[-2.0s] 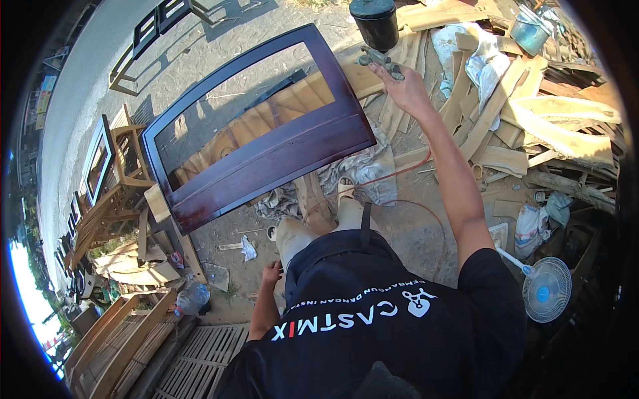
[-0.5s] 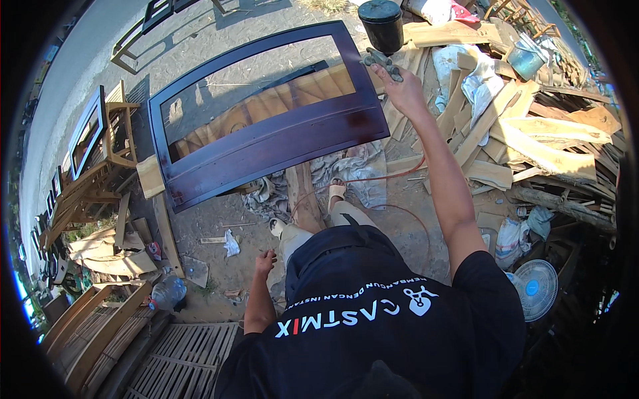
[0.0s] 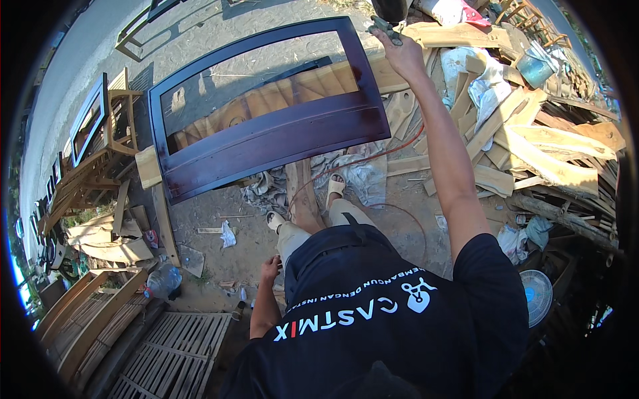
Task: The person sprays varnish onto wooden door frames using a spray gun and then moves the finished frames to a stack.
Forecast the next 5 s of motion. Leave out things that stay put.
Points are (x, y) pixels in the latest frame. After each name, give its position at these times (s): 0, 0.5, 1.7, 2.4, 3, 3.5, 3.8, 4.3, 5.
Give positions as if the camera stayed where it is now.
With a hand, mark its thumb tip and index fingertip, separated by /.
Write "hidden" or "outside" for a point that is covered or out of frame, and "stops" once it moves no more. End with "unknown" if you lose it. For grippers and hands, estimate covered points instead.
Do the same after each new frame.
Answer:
spray gun with black paint cup: (388, 22) (411, 90) (353, 79) (219, 71) (176, 95) (168, 137) (152, 102) (145, 105) (157, 178)
orange air hose: (391, 151) (405, 213) (306, 215) (245, 174) (242, 169) (235, 185) (235, 175) (219, 186) (204, 241)
left hand: (278, 255)/(279, 256) (273, 239)/(275, 240) (211, 235)/(215, 236) (217, 251)/(221, 252) (223, 267)/(227, 268) (241, 265)/(245, 266) (239, 266)/(243, 267) (229, 271)/(234, 272) (218, 264)/(222, 264)
right hand: (375, 33)/(389, 41) (398, 114)/(407, 117) (323, 91)/(338, 106) (203, 95)/(222, 96) (172, 117)/(198, 119) (173, 161)/(196, 158) (149, 125)/(174, 121) (142, 127)/(172, 125) (159, 206)/(177, 194)

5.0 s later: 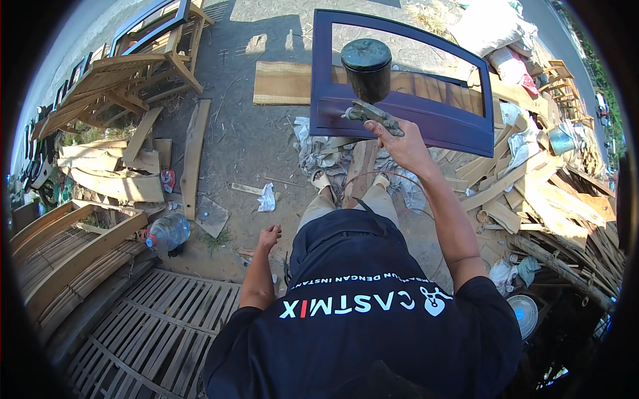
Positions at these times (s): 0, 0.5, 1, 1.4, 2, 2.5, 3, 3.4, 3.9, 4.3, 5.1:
spray gun with black paint cup: (369, 96) (413, 100) (499, 140) (515, 168) (515, 190) (566, 164) (566, 115) (544, 65) (501, 39) (494, 77) (483, 94)
orange air hose: (414, 182) (389, 170) (456, 228) (478, 231) (494, 249) (500, 198) (495, 164) (500, 125) (493, 86) (475, 87) (479, 73)
left hand: (279, 224)/(279, 226) (274, 220)/(274, 221) (281, 209)/(279, 208) (312, 209)/(308, 209) (428, 198)/(422, 192) (499, 209)/(493, 205) (469, 167)/(461, 171) (481, 143)/(475, 145) (497, 123)/(495, 128) (491, 113)/(493, 119) (511, 97)/(513, 96)
right hand: (367, 124)/(370, 124) (401, 119)/(404, 127) (486, 145)/(480, 156) (506, 174)/(501, 179) (510, 201)/(504, 199) (564, 176)/(551, 165) (566, 124)/(557, 120) (548, 75)/(536, 74) (512, 51)/(504, 51) (505, 77)/(494, 77) (491, 82)/(476, 82)

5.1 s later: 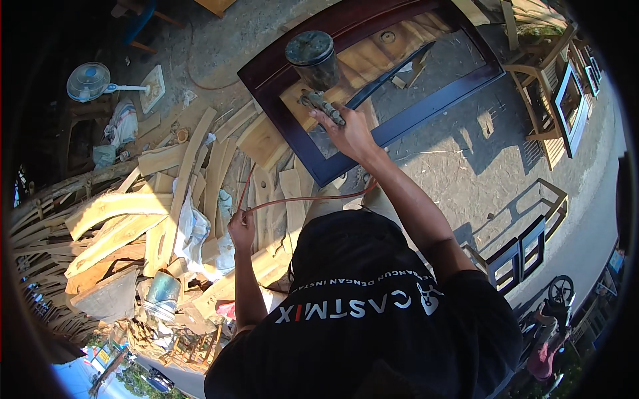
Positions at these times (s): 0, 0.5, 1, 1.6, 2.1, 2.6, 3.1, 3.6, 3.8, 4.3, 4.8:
spray gun with black paint cup: (319, 86) (422, 41) (483, 22) (434, 24) (340, 58) (307, 78) (446, 17) (448, 2) (423, 6) outside (430, 7)
orange air hose: (310, 199) (358, 179) (394, 150) (369, 168) (313, 194) (300, 204) (343, 156) (358, 141) (351, 156) (362, 125) (348, 150)
left hand: (250, 211)/(247, 218) (275, 203)/(268, 214) (294, 191)/(284, 198) (253, 186)/(246, 195) (221, 190)/(216, 199) (210, 189)/(207, 196) (225, 171)/(219, 181) (238, 167)/(229, 180) (230, 167)/(222, 180) (241, 161)/(231, 174) (234, 161)/(225, 174)
right hand: (317, 116)/(331, 112) (408, 53)/(411, 71) (469, 25)/(464, 41) (422, 38)/(432, 60) (333, 84)/(348, 86) (303, 107)/(323, 115) (424, 24)/(432, 45) (432, 7)/(439, 24) (410, 17)/(418, 37) outside/(444, 12) (415, 16)/(424, 37)

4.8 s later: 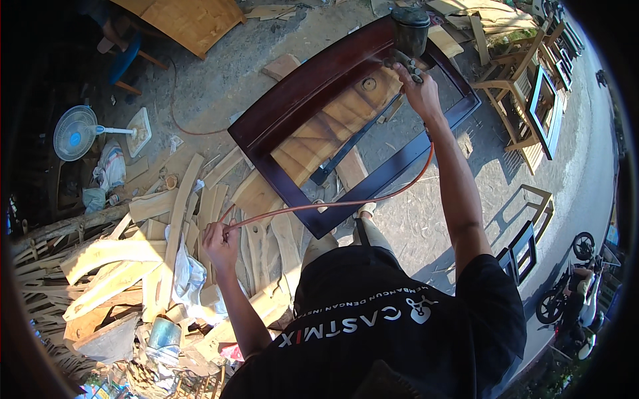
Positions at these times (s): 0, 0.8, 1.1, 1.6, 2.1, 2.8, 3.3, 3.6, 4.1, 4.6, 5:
spray gun with black paint cup: (408, 53) (275, 122) (291, 100) (375, 42) (382, 69) (458, 52) (407, 87) (361, 109) (300, 147) (326, 97) (404, 43)
orange air hose: (339, 203) (290, 245) (292, 241) (308, 206) (323, 223) (364, 187) (355, 224) (335, 240) (314, 262) (308, 245) (326, 206)
left hand: (233, 222)/(225, 234) (209, 244)/(205, 256) (206, 243)/(202, 255) (213, 235)/(207, 248) (220, 223)/(213, 237) (259, 224)/(249, 239) (249, 232)/(242, 246) (242, 243)/(236, 258) (230, 261)/(227, 274) (220, 257)/(217, 269) (229, 238)/(223, 251)
right hand: (395, 65)/(403, 83) (274, 151)/(292, 145) (283, 129)/(301, 129) (356, 58)/(370, 71) (376, 86)/(382, 103) (442, 55)/(443, 71) (399, 106)/(401, 120) (357, 136)/(364, 139) (306, 175)/(316, 173) (316, 120)/(330, 126) (384, 55)/(394, 68)

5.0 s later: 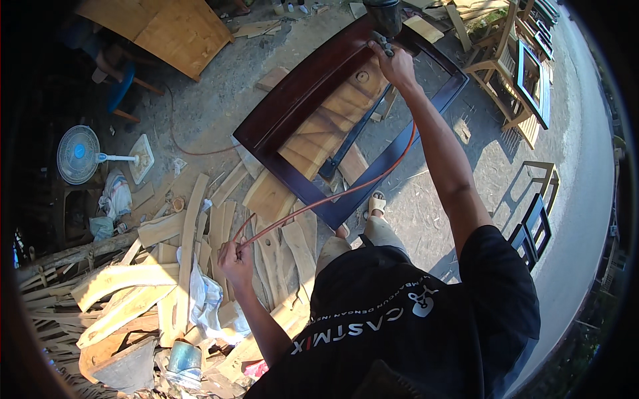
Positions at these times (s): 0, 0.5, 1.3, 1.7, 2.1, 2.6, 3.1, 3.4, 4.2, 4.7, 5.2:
spray gun with black paint cup: (385, 32) (353, 52) (420, 18) (474, 63) (451, 54) (493, 89) (485, 130) (473, 121) (462, 160) (388, 237) (346, 220)
orange air hose: (337, 196) (340, 211) (368, 159) (390, 189) (380, 181) (398, 200) (404, 237) (407, 244) (388, 272) (348, 307) (347, 311)
left hand: (243, 240)/(238, 254) (250, 231)/(246, 246) (272, 215)/(264, 231) (277, 207)/(267, 223) (278, 208)/(268, 224) (289, 212)/(279, 226) (300, 217)/(289, 232) (306, 230)/(297, 246) (292, 257)/(284, 271) (268, 289)/(261, 300) (277, 296)/(270, 306)
right hand: (369, 44)/(381, 57) (350, 67)/(358, 83) (409, 24)/(417, 39) (461, 69)/(462, 87) (441, 63)/(445, 74) (479, 94)/(480, 111) (477, 147)/(472, 155) (468, 141)/(465, 151) (455, 181)/(453, 192) (385, 266)/(389, 250) (345, 252)/(356, 234)

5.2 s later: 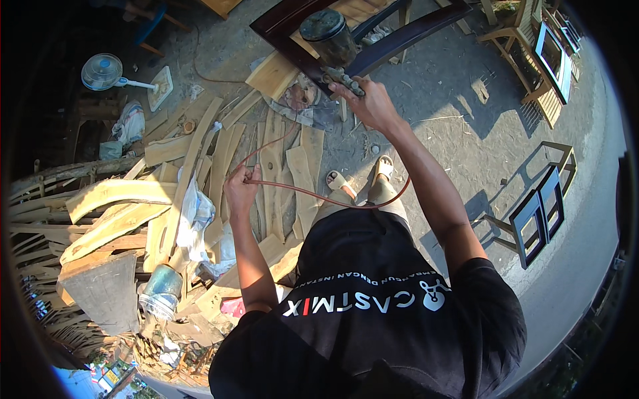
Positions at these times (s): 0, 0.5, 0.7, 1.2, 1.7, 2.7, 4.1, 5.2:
spray gun with black paint cup: (337, 62) (351, 68) (335, 56) (269, 21) (280, 28) (403, 115) (506, 46) (400, 102)
orange air hose: (334, 202) (348, 202) (341, 195) (266, 165) (247, 169) (301, 178) (415, 131) (361, 182)
left hand: (258, 166)/(248, 179) (257, 176)/(249, 190) (254, 172)/(247, 185) (208, 151)/(201, 159) (188, 144)/(184, 154) (232, 127)/(220, 135) (339, 138)/(328, 149) (308, 174)/(300, 183)
right hand: (333, 88)/(350, 90) (346, 96)/(360, 95) (332, 84)/(347, 83) (257, 41)/(280, 44) (263, 47)/(286, 58) (386, 132)/(382, 143) (503, 44)/(494, 52) (406, 127)/(406, 127)

